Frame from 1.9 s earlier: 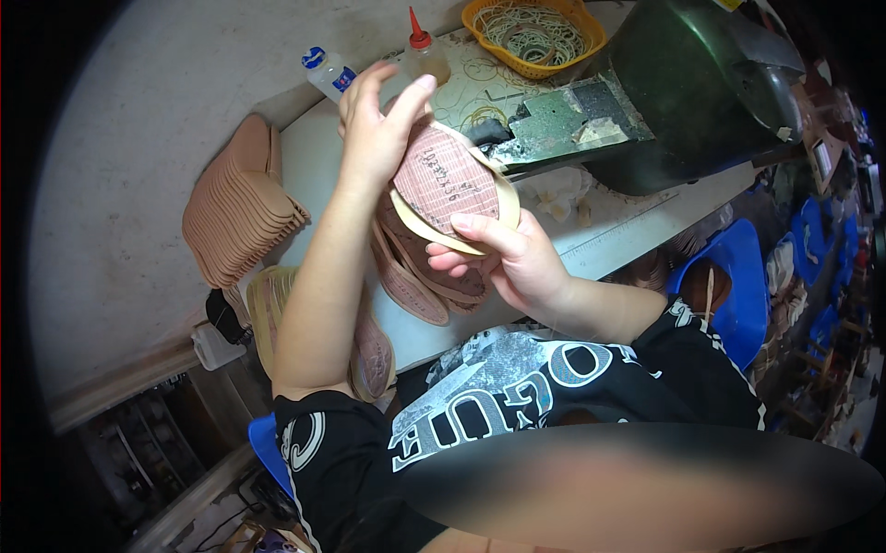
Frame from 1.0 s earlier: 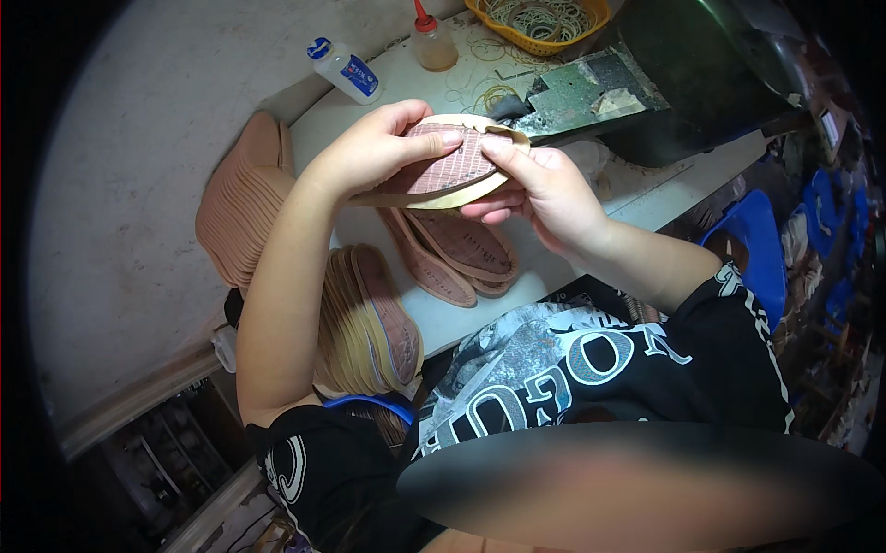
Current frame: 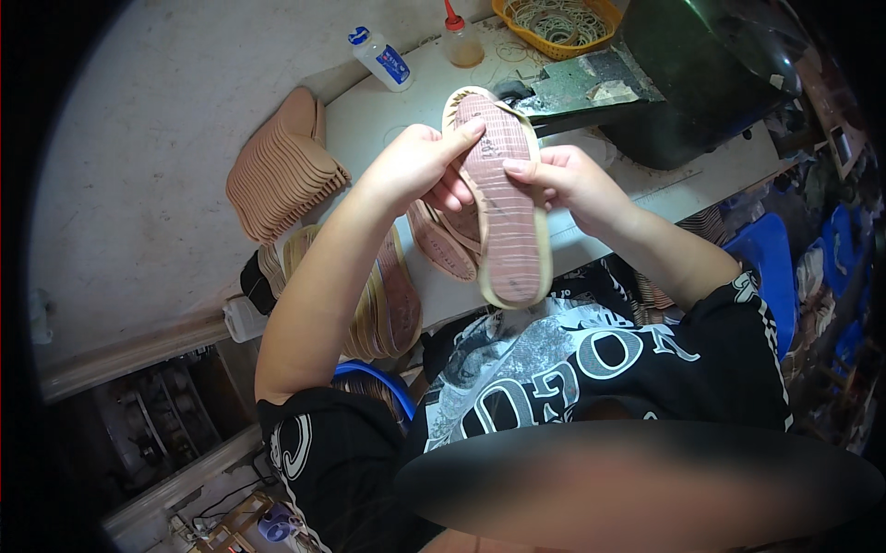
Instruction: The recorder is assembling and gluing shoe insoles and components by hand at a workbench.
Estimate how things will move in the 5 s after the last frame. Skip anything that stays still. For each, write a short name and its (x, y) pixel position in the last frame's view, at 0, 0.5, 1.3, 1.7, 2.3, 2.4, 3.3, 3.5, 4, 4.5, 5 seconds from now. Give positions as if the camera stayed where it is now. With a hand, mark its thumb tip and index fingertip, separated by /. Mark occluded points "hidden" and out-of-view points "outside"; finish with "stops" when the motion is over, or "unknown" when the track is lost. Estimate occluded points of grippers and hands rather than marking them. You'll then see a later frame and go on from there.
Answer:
pink insole with beige edging: (504, 194) (504, 155) (480, 120) (469, 103) (436, 143) (431, 159) (503, 217) (534, 182) (514, 139) (459, 182) (486, 204)
left hand: (489, 127)/(472, 173) (478, 144)/(467, 164) (448, 81)/(411, 94) (479, 114)/(470, 102) (466, 132)/(453, 142) (470, 133)/(454, 147) (493, 134)/(483, 170) (493, 133)/(473, 179) (471, 110)/(445, 154) (456, 184)/(473, 175) (482, 184)/(479, 177)
right hand: (509, 166)/(504, 187) (548, 218)/(542, 226) (500, 157)/(483, 181) (496, 135)/(474, 164) (509, 122)/(484, 152) (510, 121)/(485, 149) (503, 126)/(495, 158) (541, 178)/(533, 200) (566, 167)/(554, 187) (496, 202)/(517, 183) (526, 206)/(537, 199)

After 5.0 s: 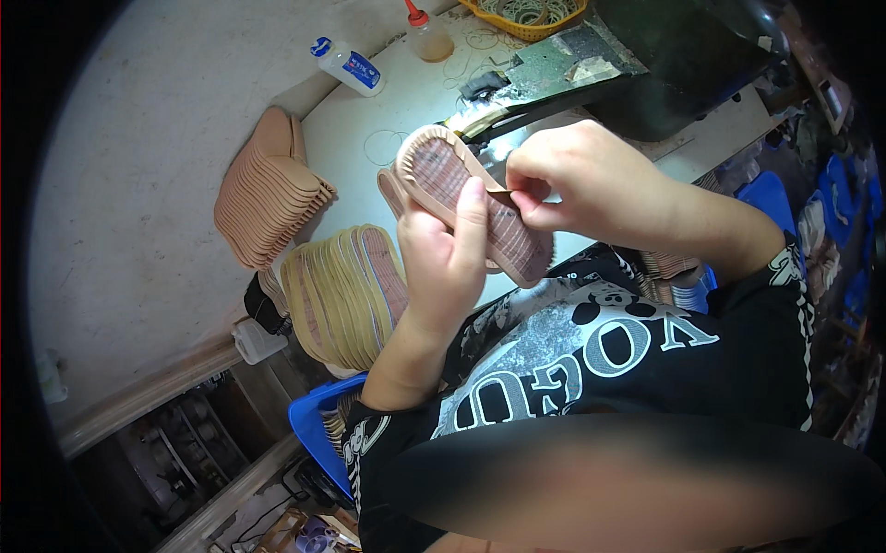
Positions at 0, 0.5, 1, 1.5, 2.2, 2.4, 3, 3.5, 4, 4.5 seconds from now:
pink insole with beige edging: (485, 214) (452, 179) (491, 147) (400, 221) (396, 209) stops
pink insole with beige edging: hidden hidden hidden hidden (402, 284) (417, 284) (485, 219) (469, 191) (477, 149) (459, 146)
left hand: (477, 185)/(473, 177) (399, 129)/(403, 123) (446, 94)/(429, 106) (351, 229)/(339, 231) (421, 313)/(392, 279) (414, 309)/(368, 273) (473, 206)/(475, 187) (466, 155)/(450, 144) (448, 96)/(434, 103) (458, 110)/(440, 67)
right hand: (527, 202)/(539, 193) (531, 211)/(531, 198) (551, 198)/(532, 205) (468, 246)/(479, 255) (511, 319)/(524, 300) (491, 299)/(477, 275) (501, 225)/(478, 239) (497, 226)/(490, 227) (521, 206)/(498, 209) (484, 165)/(463, 170)

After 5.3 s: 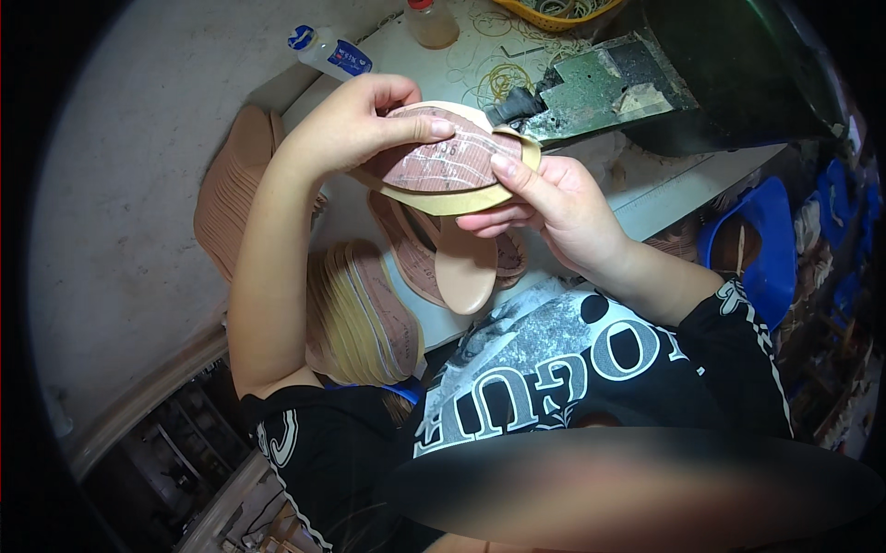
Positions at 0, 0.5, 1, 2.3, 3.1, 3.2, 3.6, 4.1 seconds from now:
pink insole with beige edging: (436, 159) (436, 215) (515, 220) (499, 176) (446, 221) (446, 241) (443, 252) (555, 235)
left hand: (448, 132)/(411, 135) (458, 158)/(428, 173) (486, 165)/(469, 199) (496, 159)/(466, 117) (484, 167)/(454, 180) (482, 166)/(462, 184) (471, 163)/(473, 184) (495, 174)/(472, 239)
right hand: (502, 162)/(466, 182) (495, 156)/(476, 175) (513, 178)/(501, 180) (541, 215)/(506, 234) (534, 150)/(503, 176) (527, 143)/(501, 170) (504, 137)/(490, 170) (569, 223)/(561, 249)

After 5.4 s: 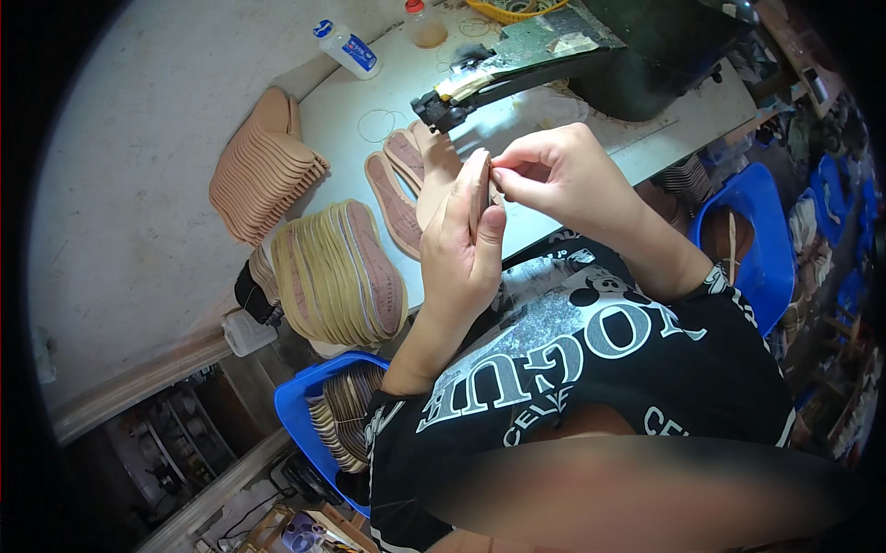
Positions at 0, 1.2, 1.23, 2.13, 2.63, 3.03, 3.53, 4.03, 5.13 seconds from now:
pink insole with beige edging: (482, 200) (477, 211) (477, 212) (460, 228) (417, 215) (464, 200) (473, 150) (386, 214) (388, 267)
left hand: (500, 208)/(479, 159) (482, 192)/(494, 169) (483, 192)/(494, 172) (446, 170)/(474, 167) (424, 127)/(434, 139) (435, 109)/(440, 152) (430, 83)/(420, 134) (291, 155)/(375, 121) (511, 330)/(461, 240)
right hand: (503, 180)/(496, 172) (505, 188)/(511, 175) (504, 189)/(515, 176) (504, 215)/(516, 218) (431, 190)/(435, 228) (460, 161)/(481, 197) (495, 162)/(464, 174) (465, 271)/(461, 267) (509, 268)/(494, 269)

